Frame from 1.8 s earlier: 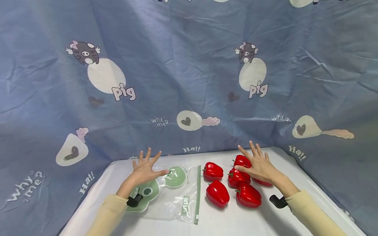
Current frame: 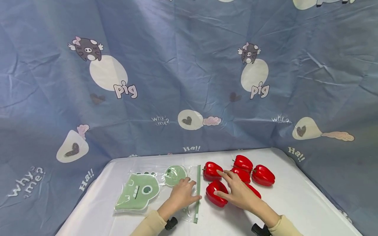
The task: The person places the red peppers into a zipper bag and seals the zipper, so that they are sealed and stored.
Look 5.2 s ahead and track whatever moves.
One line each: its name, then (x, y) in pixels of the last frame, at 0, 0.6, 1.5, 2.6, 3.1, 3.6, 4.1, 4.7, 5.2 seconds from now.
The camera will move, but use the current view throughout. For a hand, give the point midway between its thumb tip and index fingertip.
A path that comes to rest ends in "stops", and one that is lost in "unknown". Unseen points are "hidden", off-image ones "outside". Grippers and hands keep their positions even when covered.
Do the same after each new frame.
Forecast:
clear zipper bag with green dinosaur print: (161, 191) (158, 190) (157, 188) (152, 181) (152, 181) (153, 181) (153, 182) stops
red bell pepper: (217, 193) (217, 193) (216, 192) (214, 192) (215, 192) (215, 188) (207, 180) (198, 184) (198, 189)
left hand: (194, 190) (192, 198) (186, 199) (175, 187) (177, 188) stops
right hand: (212, 182) (214, 191) (214, 191) (213, 193) (214, 192) (214, 188) (207, 181) (197, 184) (197, 189)

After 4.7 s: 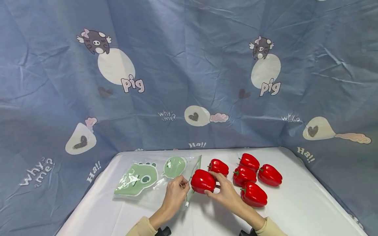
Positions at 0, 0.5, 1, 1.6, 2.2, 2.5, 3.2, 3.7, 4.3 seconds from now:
clear zipper bag with green dinosaur print: (159, 178) (161, 179) (163, 181) (164, 180) (156, 188) stops
red bell pepper: (203, 182) (203, 187) (200, 188) (195, 188) (186, 187) (177, 185) stops
right hand: (203, 181) (203, 186) (200, 187) (194, 187) (188, 188) (187, 187) (193, 187) (200, 189) (219, 189)

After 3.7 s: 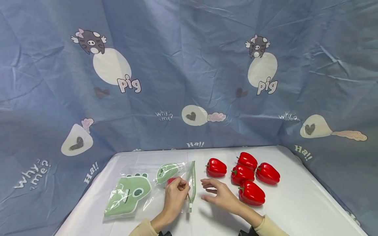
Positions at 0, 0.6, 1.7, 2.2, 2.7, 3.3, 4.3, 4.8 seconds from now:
red bell pepper: (252, 193) (252, 193) (252, 193) (252, 193) (252, 193) (252, 193) (252, 192) (246, 188)
right hand: (197, 188) (216, 188) (248, 186) (251, 189) (250, 191) (250, 193) (251, 191) (245, 187)

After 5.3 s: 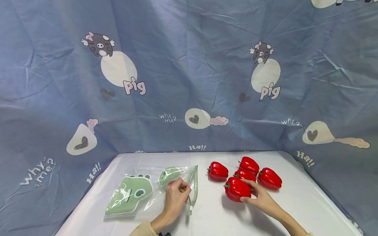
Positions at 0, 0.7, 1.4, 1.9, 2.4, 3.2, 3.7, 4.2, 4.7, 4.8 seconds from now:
red bell pepper: (174, 187) (174, 187) (174, 187) (174, 187) (174, 187) (170, 190) (167, 190) (163, 190) (160, 190) (160, 190)
red bell pepper: (237, 189) (221, 187) (209, 186) (202, 190) (201, 191) (197, 192) (194, 193) (191, 193) (179, 192) (179, 191)
right hand: (237, 188) (220, 185) (208, 185) (201, 188) (199, 188) (198, 189) (193, 190) (189, 193) (186, 198) (186, 198)

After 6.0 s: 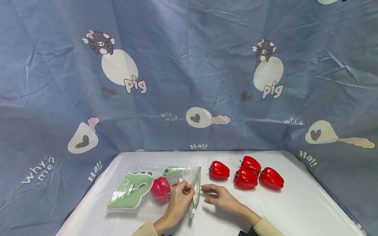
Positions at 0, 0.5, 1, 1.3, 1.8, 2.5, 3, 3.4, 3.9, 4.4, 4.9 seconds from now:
right hand: (199, 193) (206, 194) (215, 190) (224, 186) (235, 180) (245, 174) (246, 176) (246, 177) (242, 179) stops

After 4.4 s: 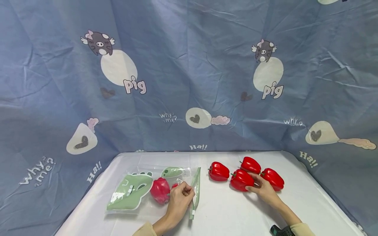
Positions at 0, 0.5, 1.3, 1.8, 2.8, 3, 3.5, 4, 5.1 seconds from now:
red bell pepper: (160, 189) (160, 189) (160, 189) (160, 189) (160, 189) (160, 189) (160, 189) (156, 190) (151, 190)
red bell pepper: (177, 189) (177, 189) (177, 189) (177, 189) (177, 189) (177, 189) (177, 189) (170, 196) (165, 199)
red bell pepper: (242, 180) (242, 180) (236, 180) (228, 181) (209, 189) (206, 190) (203, 193) (200, 195) (195, 196)
right hand: (242, 180) (243, 180) (238, 179) (228, 180) (210, 186) (207, 187) (203, 189) (198, 191) (194, 190)

